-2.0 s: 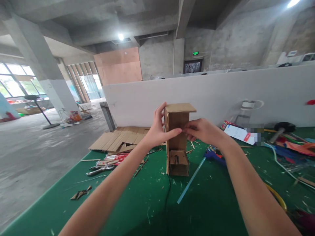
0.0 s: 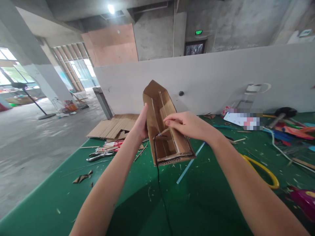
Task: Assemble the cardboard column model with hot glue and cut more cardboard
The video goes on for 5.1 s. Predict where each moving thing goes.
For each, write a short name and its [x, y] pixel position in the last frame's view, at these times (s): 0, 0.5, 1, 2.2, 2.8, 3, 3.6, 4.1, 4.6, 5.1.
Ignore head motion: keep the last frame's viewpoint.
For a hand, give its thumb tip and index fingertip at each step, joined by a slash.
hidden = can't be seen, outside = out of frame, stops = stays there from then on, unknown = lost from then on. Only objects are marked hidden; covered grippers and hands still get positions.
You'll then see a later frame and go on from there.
brown cardboard column model: [165, 125] [166, 126] [168, 114] [169, 121] [176, 125] stops
right hand: [167, 122]/[163, 123] [168, 124]/[171, 131] [171, 131]/[173, 134] [173, 137]/[175, 139] [183, 104]/[183, 110] [185, 103]/[184, 110] [188, 103]/[182, 106] [188, 103]/[183, 109] [188, 102]/[183, 108] [189, 105]/[185, 110]

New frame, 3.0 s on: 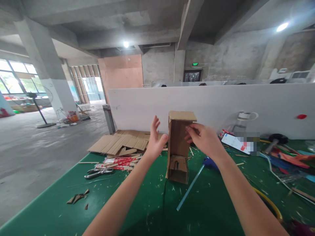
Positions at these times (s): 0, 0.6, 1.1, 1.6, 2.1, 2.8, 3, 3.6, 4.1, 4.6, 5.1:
brown cardboard column model: [179, 147] [179, 147] [179, 147] [178, 147] [179, 147] [178, 147] [178, 147] [176, 147] [181, 155] [179, 158] [180, 158]
left hand: [167, 133]/[158, 116] [186, 126]/[181, 117] [181, 126]/[180, 116] [179, 126]/[178, 116] [178, 127]/[177, 115] [175, 128]/[180, 116] [174, 127]/[177, 115] [176, 136]/[180, 115] [179, 127]/[180, 110] [171, 122]/[174, 112] [174, 122]/[175, 112]
right hand: [185, 127]/[184, 133] [187, 128]/[183, 130] [187, 128]/[184, 132] [188, 127]/[184, 132] [188, 129]/[185, 133] [186, 129]/[184, 135] [186, 129]/[187, 136] [176, 123]/[172, 127] [180, 122]/[176, 117] [191, 127]/[189, 130] [186, 128]/[185, 132]

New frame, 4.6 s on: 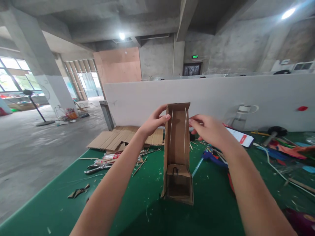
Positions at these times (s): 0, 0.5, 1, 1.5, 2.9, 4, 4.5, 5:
brown cardboard column model: [178, 152] [179, 152] [179, 152] [178, 154] [181, 152] [183, 154] [182, 148] [173, 139]
left hand: [170, 116]/[172, 106] [172, 116]/[174, 106] [172, 115]/[174, 105] [174, 117]/[175, 105] [179, 123]/[181, 104] [182, 124]/[181, 107] [183, 125]/[183, 105] [173, 126]/[174, 107]
right hand: [190, 120]/[188, 124] [185, 122]/[184, 127] [184, 121]/[188, 125] [174, 140]/[175, 145] [179, 115]/[177, 118] [181, 113]/[176, 114] [183, 112]/[177, 112] [192, 113]/[189, 114]

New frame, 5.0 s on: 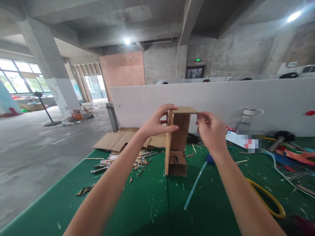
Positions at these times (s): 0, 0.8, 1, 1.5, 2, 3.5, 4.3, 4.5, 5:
left hand: [178, 129]/[179, 111] [184, 116]/[183, 104] [195, 119]/[193, 109] [195, 120]/[193, 114] [195, 118]/[193, 114] [195, 118]/[192, 113] [196, 116]/[192, 116] stops
right hand: [197, 117]/[193, 117] [186, 121]/[185, 122] [187, 119]/[184, 118] [188, 116]/[187, 118] [188, 116]/[186, 119] [189, 116]/[188, 121] [188, 118]/[187, 124] [189, 118]/[188, 125] [190, 117]/[188, 121]

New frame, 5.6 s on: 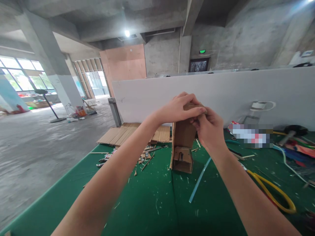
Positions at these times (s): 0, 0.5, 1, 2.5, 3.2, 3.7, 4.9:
brown cardboard column model: [184, 138] [183, 137] [183, 137] [184, 136] [184, 136] [182, 136] [184, 128]
left hand: [205, 110]/[199, 109] [203, 109]/[198, 108] [206, 111]/[201, 109] [202, 108]/[199, 109] [203, 108]/[198, 109] [202, 107]/[199, 108] [191, 135]/[195, 128]
right hand: [197, 108]/[194, 114] [197, 111]/[195, 117] [198, 109]/[197, 114] [187, 144]/[187, 148] [189, 144]/[190, 151] [193, 122]/[192, 121] [191, 133]/[186, 134]

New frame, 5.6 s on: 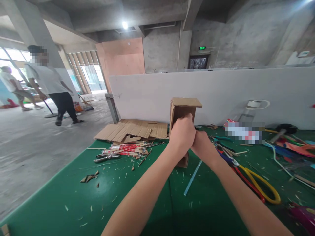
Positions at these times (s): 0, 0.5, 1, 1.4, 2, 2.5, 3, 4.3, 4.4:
brown cardboard column model: [182, 125] [185, 129] [181, 130] stops
left hand: [190, 119]/[193, 122] [187, 118]/[185, 112] [183, 107]/[182, 100] [179, 105]/[182, 100] [181, 107]/[181, 100] [183, 116]/[182, 100] [182, 112]/[182, 100] [180, 108]/[182, 100] [180, 108]/[182, 100]
right hand: [189, 137]/[183, 137] [187, 154]/[188, 150] [187, 154]/[190, 161] [190, 149]/[193, 155] [196, 125]/[203, 133] [200, 110]/[209, 118] [200, 113]/[206, 120] [192, 148]/[202, 149] [192, 150]/[200, 151]

